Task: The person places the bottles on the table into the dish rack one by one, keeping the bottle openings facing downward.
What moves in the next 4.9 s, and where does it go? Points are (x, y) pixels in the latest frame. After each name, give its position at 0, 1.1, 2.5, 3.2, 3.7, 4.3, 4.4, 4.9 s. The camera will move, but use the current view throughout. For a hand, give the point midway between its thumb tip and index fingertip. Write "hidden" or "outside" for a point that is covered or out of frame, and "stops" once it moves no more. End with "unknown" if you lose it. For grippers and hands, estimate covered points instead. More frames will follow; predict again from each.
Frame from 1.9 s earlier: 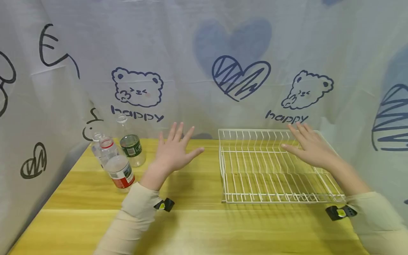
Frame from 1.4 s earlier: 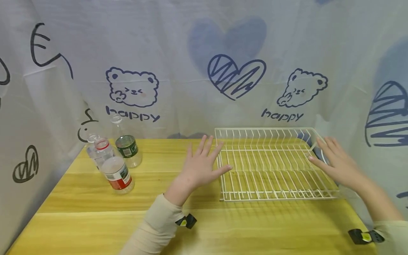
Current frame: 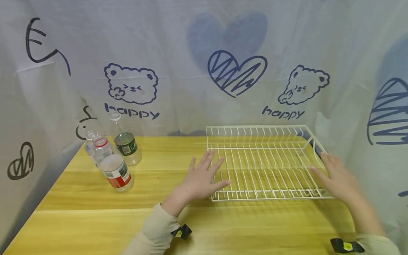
white wire dish rack: (263, 164) (237, 163) (209, 161) stops
left hand: (224, 167) (195, 166) (171, 159) (155, 155) (113, 153) (109, 173) (111, 174) (118, 179)
right hand: (310, 157) (282, 156) (255, 154) unknown

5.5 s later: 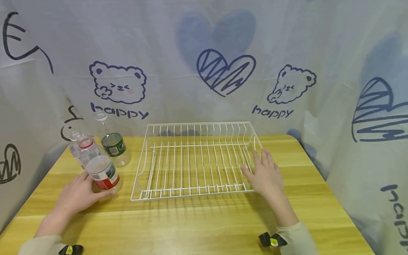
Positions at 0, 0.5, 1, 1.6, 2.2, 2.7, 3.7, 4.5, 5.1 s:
clear bottle with red and white label: (99, 167) (99, 167) (103, 167) (109, 166) (116, 161) (127, 151) (165, 135) (189, 142) (207, 152)
left hand: (113, 179) (115, 178) (117, 179) (121, 177) (125, 173) (128, 167) (153, 146) (169, 149) (180, 154)

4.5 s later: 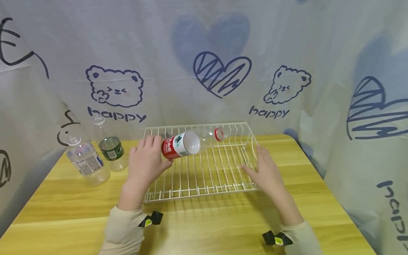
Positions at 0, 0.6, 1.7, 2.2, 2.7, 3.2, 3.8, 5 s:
clear bottle with red and white label: (188, 143) (205, 153) (208, 155) (210, 146) (209, 144) (202, 147) (194, 152) (200, 136)
left hand: (167, 151) (179, 156) (178, 145) (182, 139) (174, 136) (172, 136) (172, 137) (178, 121)
right hand: (246, 153) (238, 153) (230, 161) (232, 158) (229, 157) (224, 162) (216, 170) (230, 163)

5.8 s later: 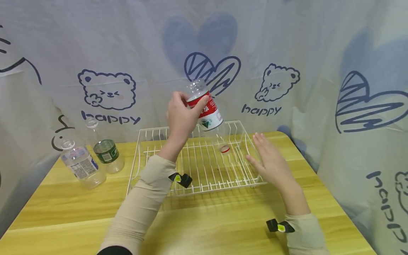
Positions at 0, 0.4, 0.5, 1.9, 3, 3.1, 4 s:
clear bottle with red and white label: (211, 118) (218, 119) (221, 121) (224, 133) stops
left hand: (197, 100) (209, 101) (212, 102) (219, 115) (220, 115) (220, 114) (214, 109)
right hand: (247, 145) (247, 148) (246, 149) (244, 154) unknown

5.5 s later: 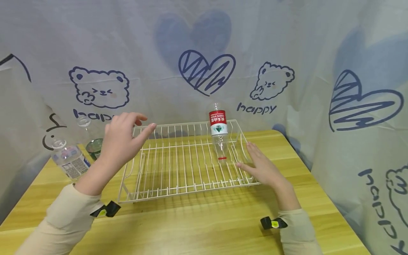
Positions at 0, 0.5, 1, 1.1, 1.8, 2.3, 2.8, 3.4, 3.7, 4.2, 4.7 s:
clear bottle with blue portrait label: (73, 163) (73, 163) (73, 163) (73, 163) (73, 163) (76, 164) (79, 163) (73, 165) (73, 167) (88, 157) (113, 155)
left hand: (153, 123) (116, 149) (89, 171) (85, 176) (78, 176) (86, 173) (88, 173) (79, 176) (77, 175) (86, 165) (101, 157)

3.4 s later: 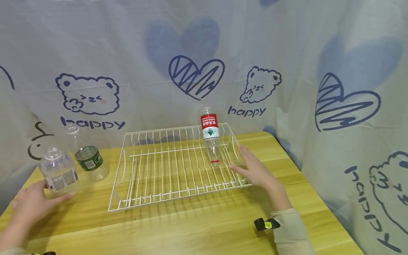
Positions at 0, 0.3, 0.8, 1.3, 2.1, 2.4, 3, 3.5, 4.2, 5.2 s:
clear bottle with blue portrait label: (59, 173) (60, 175) (75, 164) (101, 160) (146, 156) (159, 156) (180, 155) (189, 157) (196, 155) (204, 142)
left hand: (68, 185) (65, 184) (75, 173) (90, 164) (127, 154) (139, 152) (159, 149) (166, 148) (174, 149) (177, 137)

